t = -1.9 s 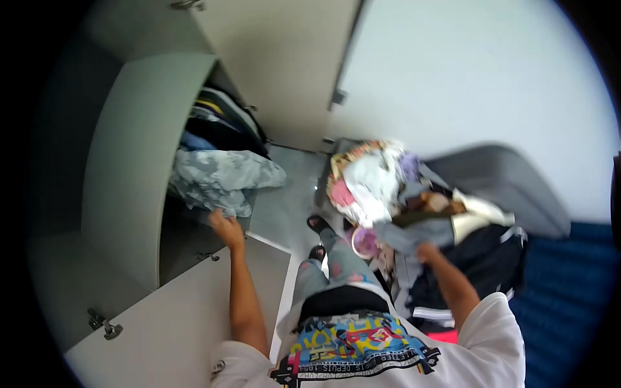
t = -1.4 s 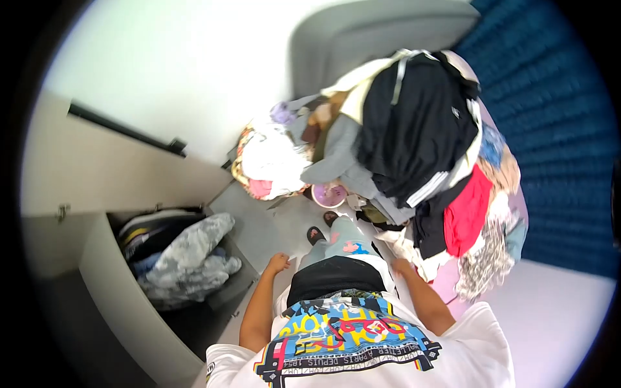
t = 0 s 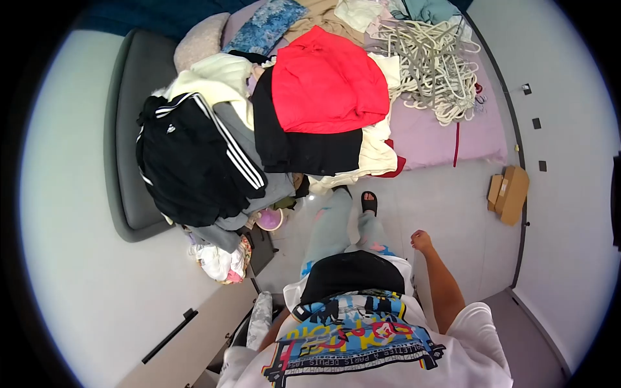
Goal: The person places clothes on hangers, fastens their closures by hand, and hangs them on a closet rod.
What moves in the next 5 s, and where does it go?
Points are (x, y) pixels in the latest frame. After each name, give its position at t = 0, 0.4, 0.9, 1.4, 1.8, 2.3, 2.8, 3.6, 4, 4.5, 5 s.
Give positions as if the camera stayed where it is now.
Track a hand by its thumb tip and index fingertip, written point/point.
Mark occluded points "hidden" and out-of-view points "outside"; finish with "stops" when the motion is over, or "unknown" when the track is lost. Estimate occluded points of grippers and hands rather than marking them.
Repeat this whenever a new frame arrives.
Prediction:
red puffer jacket: (328, 82) (327, 78) (326, 85) (334, 96) (347, 122) (349, 128) (341, 118) (347, 116) (344, 108) (353, 107) (350, 115)
gray clothes hanger: hidden hidden hidden hidden hidden hidden hidden hidden (413, 53) (420, 49) (416, 67)
left hand: (299, 281)/(299, 284) (320, 129)/(315, 118) (313, 120)/(312, 108) (290, 153)/(289, 154) (311, 183)/(309, 187) (290, 178)/(294, 180) (312, 124)/(305, 119) (324, 116)/(323, 107) (361, 95)/(358, 92) (328, 78)/(326, 74) (323, 81)/(317, 83)
right hand: (413, 234)/(412, 236) (399, 207)/(399, 208) (372, 106)/(387, 93) (402, 132)/(404, 123) (385, 143)/(386, 135) (411, 104)/(418, 95) (400, 106)/(404, 105) (432, 122)/(436, 114) (416, 82)/(430, 75) (420, 73)/(429, 74) (414, 96)/(421, 101)

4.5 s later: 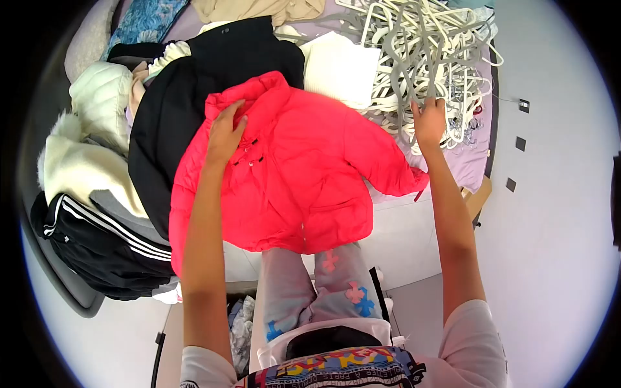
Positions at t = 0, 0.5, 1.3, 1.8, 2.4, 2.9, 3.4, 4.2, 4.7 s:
red puffer jacket: (286, 167) (281, 169) (278, 177) (247, 226) hidden hidden hidden hidden hidden
gray clothes hanger: (425, 58) (411, 94) (406, 92) (391, 187) hidden hidden hidden hidden hidden
left hand: (243, 113)/(240, 101) (237, 109)/(227, 108) (235, 161)/(225, 165) (182, 192)/(184, 190) unknown
right hand: (412, 102)/(426, 104) (393, 151)/(401, 158) (444, 152)/(426, 156) (564, 336)/(542, 302) unknown

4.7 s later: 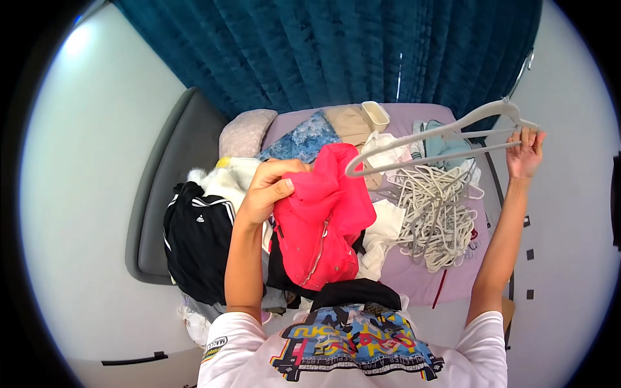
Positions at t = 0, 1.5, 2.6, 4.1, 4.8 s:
red puffer jacket: (320, 218) (307, 232) (306, 225) (367, 229) (364, 234)
gray clothes hanger: (456, 131) (343, 157) (256, 168) (339, 207) (349, 212)
left hand: (290, 184)/(307, 185) (282, 180)/(290, 185) (247, 204)/(238, 185) (318, 233)/(328, 225) (324, 236)/(330, 233)
right hand: (542, 131)/(529, 144) (477, 59)/(453, 95) (341, 194)/(331, 184) (414, 165)/(407, 152) (408, 159)/(409, 156)

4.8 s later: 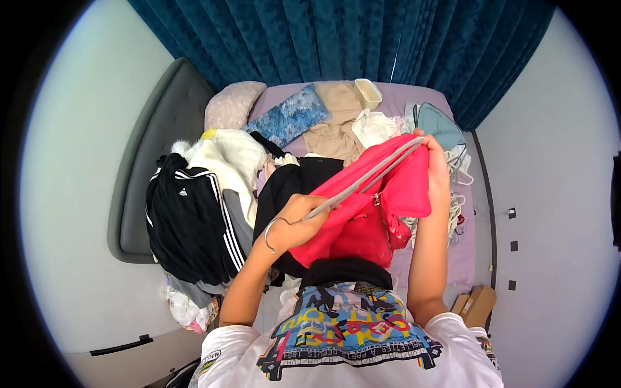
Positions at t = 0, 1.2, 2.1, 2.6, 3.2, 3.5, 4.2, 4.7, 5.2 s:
red puffer jacket: (369, 209) (369, 198) (359, 186) (337, 230) (311, 222) (296, 219) (308, 218) (306, 208) (303, 204)
gray clothes hanger: (354, 184) (368, 215) (379, 195) (333, 194) (289, 193) (284, 195) (302, 190) (292, 185) (293, 186)
left hand: (327, 209)/(333, 206) (329, 278)/(348, 241) (376, 200)/(375, 205) (349, 228)/(353, 226) (214, 176)/(217, 160) (253, 218)/(250, 214) (302, 189)/(296, 185) (296, 193)/(301, 187) (293, 196)/(293, 191)
right hand: (416, 136)/(418, 132) (392, 153)/(406, 159) (382, 161)/(392, 170) (340, 205)/(342, 188) (366, 212)/(364, 208) (349, 181)/(343, 184) (310, 205)/(314, 199) (309, 192)/(314, 185) (317, 193)/(316, 189)

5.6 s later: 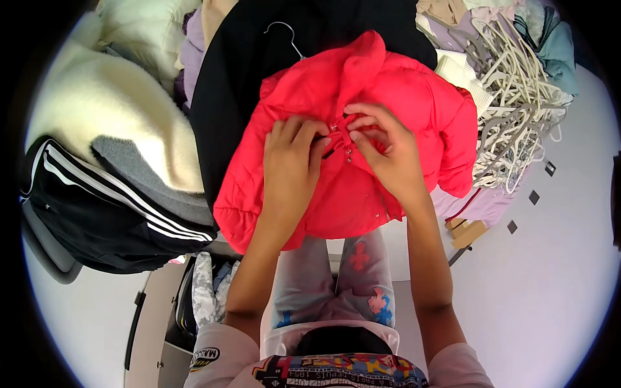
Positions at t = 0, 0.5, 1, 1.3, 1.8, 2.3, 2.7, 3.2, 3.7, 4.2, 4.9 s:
left hand: (325, 141)/(323, 132) (316, 134)/(315, 123) (315, 131)/(314, 120) (313, 129)/(314, 117) (320, 128)/(318, 120) (319, 128)/(319, 117) (318, 128)/(319, 118) (317, 129)/(318, 118) (320, 131)/(321, 120) (321, 132)/(316, 114) (334, 139)/(334, 128)
right hand: (358, 134)/(353, 108) (342, 133)/(342, 120) (346, 130)/(362, 112) (366, 113)/(369, 105) (403, 105)/(387, 105) (420, 111)/(404, 113) (380, 123)/(382, 106) (388, 123)/(377, 111) (419, 107)/(412, 99) (417, 107)/(412, 98) (351, 134)/(350, 119)

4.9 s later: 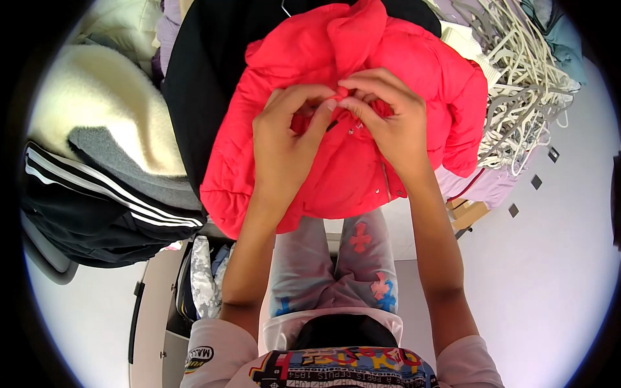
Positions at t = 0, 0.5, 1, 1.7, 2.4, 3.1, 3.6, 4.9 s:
red puffer jacket: (344, 121) (342, 120) (341, 124) (341, 125) (342, 128) (348, 123) (354, 121) (357, 124)
left hand: (328, 106)/(327, 94) (332, 96)/(326, 87) (324, 98)/(326, 89) (329, 93)/(328, 85) (334, 95)/(329, 96) (313, 103)/(311, 96) (330, 106)/(332, 98) (343, 129)/(338, 117)
right hand: (348, 100)/(347, 83) (351, 86)/(348, 63) (346, 103)/(344, 75) (339, 95)/(346, 80) (339, 107)/(352, 85) (404, 110)/(409, 98) (386, 112)/(393, 101) (380, 114)/(378, 106)

